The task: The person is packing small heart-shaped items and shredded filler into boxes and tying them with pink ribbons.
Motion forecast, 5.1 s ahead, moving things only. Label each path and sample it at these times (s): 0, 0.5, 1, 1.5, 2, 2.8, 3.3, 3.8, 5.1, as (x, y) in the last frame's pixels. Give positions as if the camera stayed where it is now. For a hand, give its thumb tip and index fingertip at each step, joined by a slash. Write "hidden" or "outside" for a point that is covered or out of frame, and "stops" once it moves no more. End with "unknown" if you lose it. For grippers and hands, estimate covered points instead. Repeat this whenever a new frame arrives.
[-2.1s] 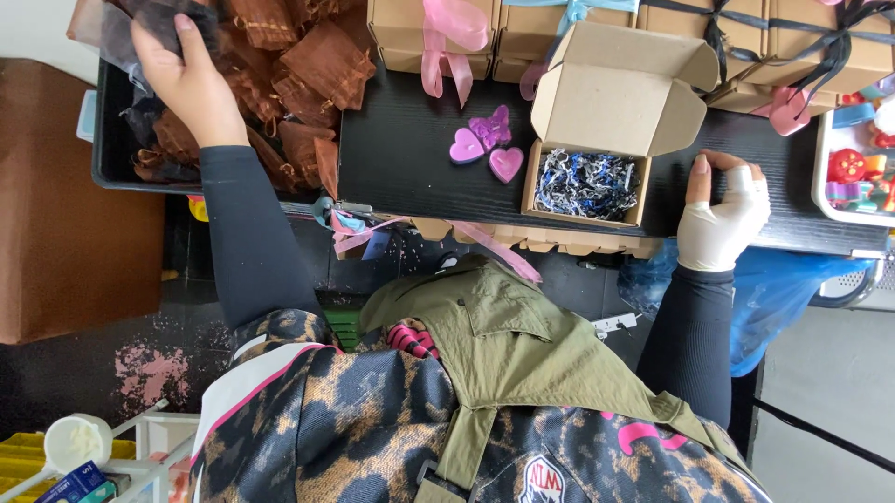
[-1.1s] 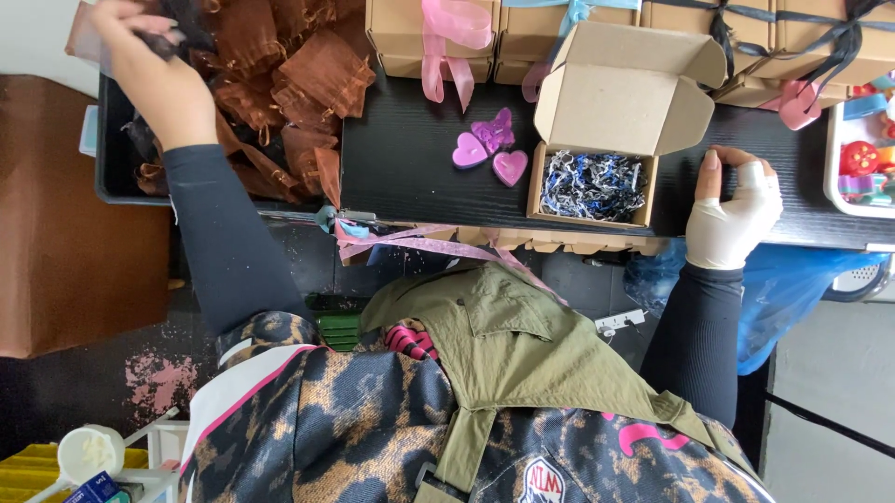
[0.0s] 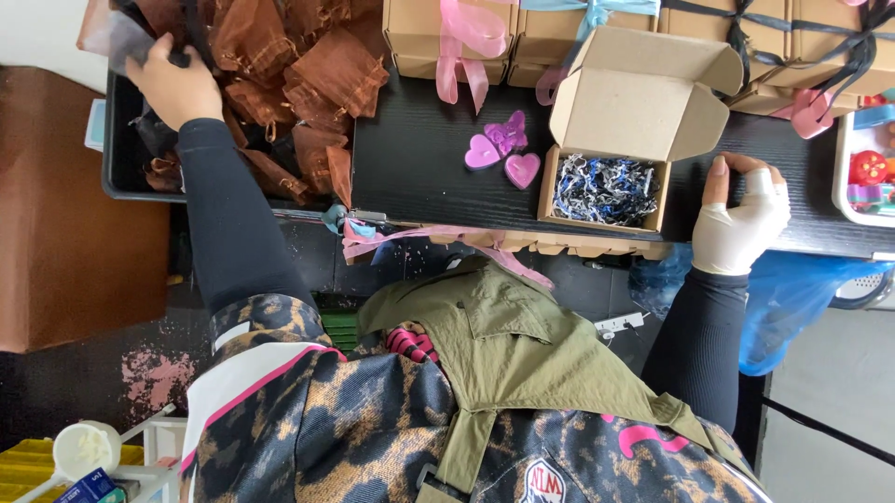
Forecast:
sheer gray drawstring pouch: hidden hidden hidden hidden hidden (143, 117) (132, 95) (122, 75) (436, 232)
sheer gray drawstring pouch: hidden (142, 18) (165, 15) (189, 75) (251, 90) hidden hidden hidden hidden
sheer black drawstring pouch: (176, 57) (180, 56) (135, 59) (201, 111) (248, 114) (146, 101) (85, 94) (91, 98) (385, 215)
left hand: (181, 42)/(165, 28) (188, 51)/(182, 43) (151, 44)/(126, 10) (202, 65)/(202, 74) (251, 87)/(250, 70) (253, 110)/(245, 65) (106, 74)/(85, 57) (102, 93)/(88, 84) (422, 202)/(411, 239)
right hand: (722, 173)/(723, 168) (726, 173)/(727, 168) (726, 170)/(726, 171) (716, 181)/(706, 186) (704, 179)/(694, 186) (633, 238)/(616, 238) (364, 239)/(361, 235) (374, 248)/(370, 246) (432, 286)/(449, 243)

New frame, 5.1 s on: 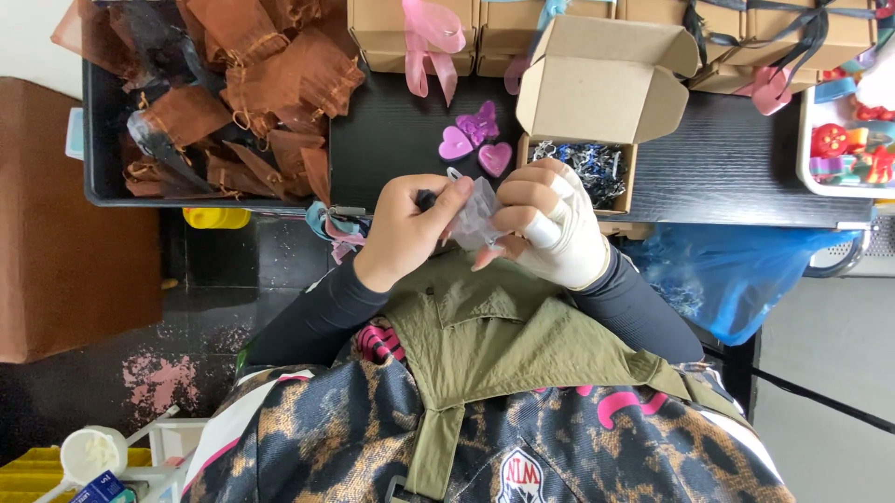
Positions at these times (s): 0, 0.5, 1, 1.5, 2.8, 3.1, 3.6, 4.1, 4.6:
pink heart-shaped soap: (495, 158) (495, 158) (495, 158) (495, 158) (541, 229) (543, 235) (525, 231) (525, 234) (509, 234)
sheer gray drawstring pouch: (475, 214) (501, 238) (482, 219) (438, 196) (501, 231) (522, 233) (521, 232) (524, 229) (517, 235)
sheer black drawstring pouch: (425, 200) (409, 172) (408, 193) (407, 212) (471, 235) (487, 235) (488, 237) (484, 233) (472, 214)
left hand: (464, 183)/(451, 223) (431, 153)/(445, 182) (463, 229)/(498, 175) (447, 226)/(446, 200) (493, 262)/(503, 229) (517, 263)/(524, 219) (529, 270)/(539, 227) (532, 272)/(545, 215) (519, 207)/(514, 203)
right hand: (478, 268)/(498, 222) (503, 261)/(544, 235) (491, 241)/(530, 229) (499, 190)/(505, 155) (523, 275)/(545, 211) (528, 283)/(529, 207) (530, 275)/(532, 206) (546, 269)/(566, 241) (542, 242)/(554, 228)

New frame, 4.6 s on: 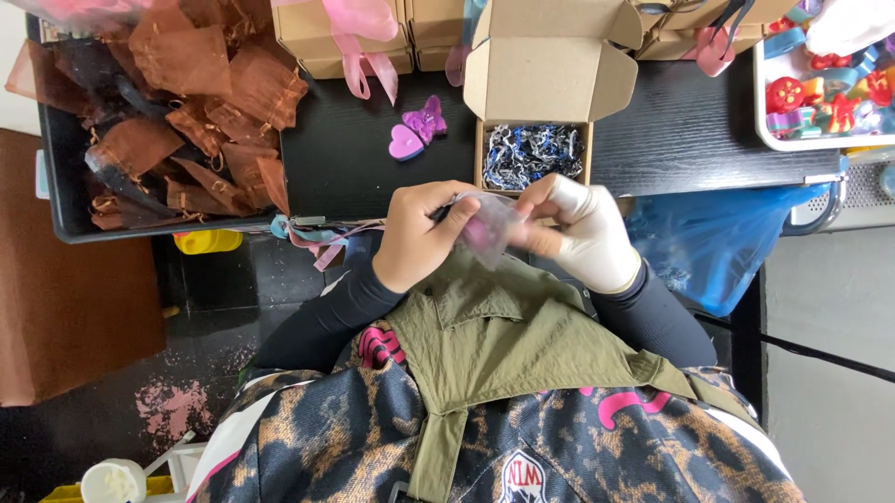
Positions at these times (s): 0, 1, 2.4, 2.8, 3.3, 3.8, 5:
pink heart-shaped soap: (480, 231) (528, 235) (515, 145) (508, 151) stops
pink and purple heart-shaped soap: (406, 142) (406, 142) (406, 142) (406, 145) (491, 228) (551, 209) (539, 244)
sheer gray drawstring pouch: (488, 231) (533, 230) (518, 135) (513, 144) stops
sheer gray drawstring pouch: hidden hidden hidden hidden hidden (465, 205) (484, 229)
sheer black drawstring pouch: (441, 214) (480, 237) hidden hidden hidden (428, 174) hidden
left hand: (484, 203)/(483, 198) (515, 253)/(533, 212) (444, 164)/(404, 126) (430, 158)/(397, 135) (493, 251)/(511, 196) (461, 164)/(489, 123) (494, 217)/(485, 170)
right hand: (513, 235)/(523, 220) (617, 202)/(630, 184) (520, 146)/(568, 76) (551, 174)/(569, 155) (507, 234)/(480, 183) (551, 239)/(539, 187) (546, 277)/(518, 222)

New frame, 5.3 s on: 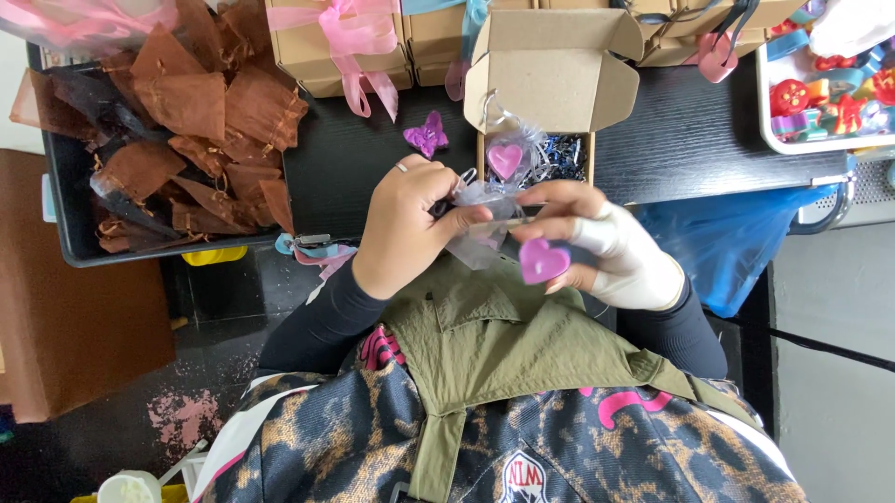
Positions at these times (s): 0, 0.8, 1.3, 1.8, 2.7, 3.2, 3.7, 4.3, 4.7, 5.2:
pink and purple heart-shaped soap: (543, 261) (547, 271) (542, 259) (539, 237) (501, 220) (482, 244) (485, 231) (576, 149) stops
sheer gray drawstring pouch: (481, 226) (491, 295) (489, 259) (500, 230) (507, 208) (494, 238) (495, 230) (583, 143) stops
left hand: (495, 220)/(452, 204) (482, 286)/(483, 256) (500, 306)/(528, 228) (498, 257)/(502, 211) (525, 244)/(508, 195) (490, 192)/(504, 215) (464, 162)/(496, 172) (511, 177)/(503, 163) (506, 209)/(501, 197) (456, 160)/(424, 114)
right hand: (544, 296)/(521, 239) (562, 298)/(519, 255) (538, 288)/(528, 238) (532, 282)/(552, 213) (525, 224)/(539, 217) (527, 242)/(533, 232) (581, 251)/(608, 229) (578, 155)/(606, 131) (570, 153)/(590, 140) (560, 149)/(636, 90)

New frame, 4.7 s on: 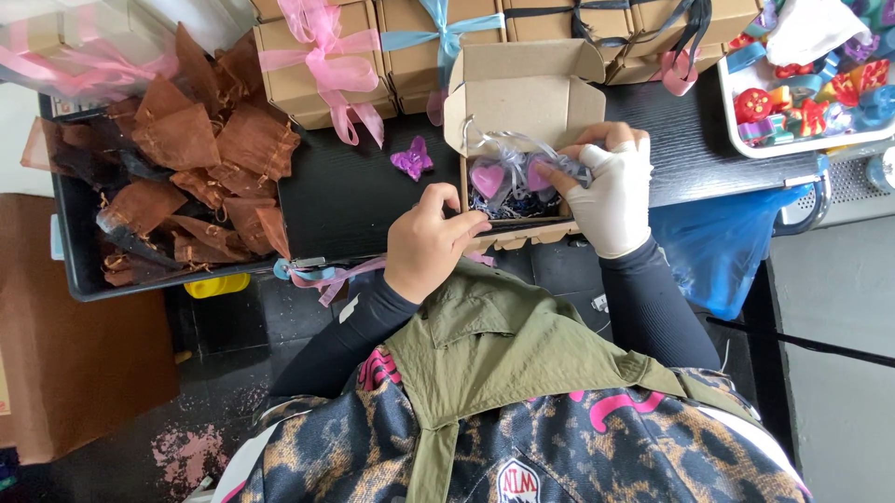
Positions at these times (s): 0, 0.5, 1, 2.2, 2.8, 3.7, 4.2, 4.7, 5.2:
purple butterfly-shaped soap: (413, 158) (413, 158) (418, 162) (475, 252) (541, 234) (498, 259) (524, 243) (506, 233) (472, 230)
sheer black drawstring pouch: hidden hidden hidden (464, 196) (440, 209) (465, 237) (468, 239) (484, 236) (471, 234)
left hand: (485, 229)/(479, 218) (434, 186)/(400, 147) (423, 186)/(398, 155) (463, 209)/(443, 139) (456, 214)/(455, 202) (474, 264)/(439, 163) (475, 269)/(466, 219) (486, 256)/(475, 213) (510, 263)/(488, 214)
right hand: (541, 173)/(559, 160) (533, 170)/(595, 112) (536, 195)/(553, 184) (484, 278)/(477, 227) (539, 263)/(539, 206) (506, 287)/(503, 236) (521, 283)/(530, 218) (511, 271)/(510, 202) (476, 273)/(489, 245)

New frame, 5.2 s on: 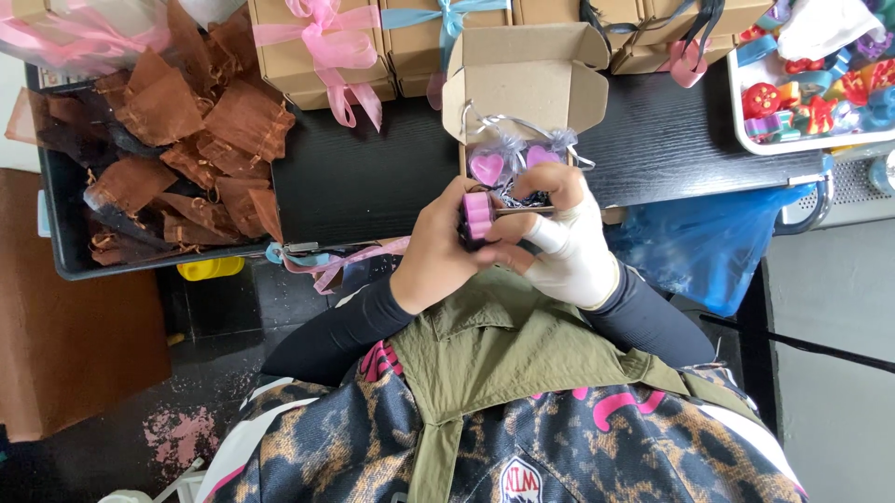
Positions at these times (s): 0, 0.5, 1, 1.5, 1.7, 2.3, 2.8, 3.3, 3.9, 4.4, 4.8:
purple butterfly-shaped soap: (478, 217) (498, 234) (491, 244) (468, 242) (460, 240) (482, 244) (522, 187) (513, 189) stops
sheer black drawstring pouch: (477, 221) (496, 235) (491, 243) (470, 237) (464, 237) (482, 237) (522, 184) (514, 183) stops
left hand: (515, 253)/(494, 201) (491, 275)/(516, 219) (473, 209)/(511, 219) (456, 175)/(480, 176) (437, 163)/(468, 170) (475, 168)/(489, 163) (514, 197)/(521, 170) (494, 193)/(511, 180) (497, 222)/(431, 118) (494, 219)/(438, 114) (494, 218)/(422, 111)
right hand: (481, 262)/(496, 232) (510, 249)/(533, 231) (507, 261)/(522, 246) (485, 234)/(501, 211) (504, 258)/(525, 246) (489, 236)/(501, 215) (547, 168)/(563, 163) (536, 183)/(544, 173) (547, 187)/(576, 157) (518, 219)/(518, 204) (619, 163)/(626, 126)

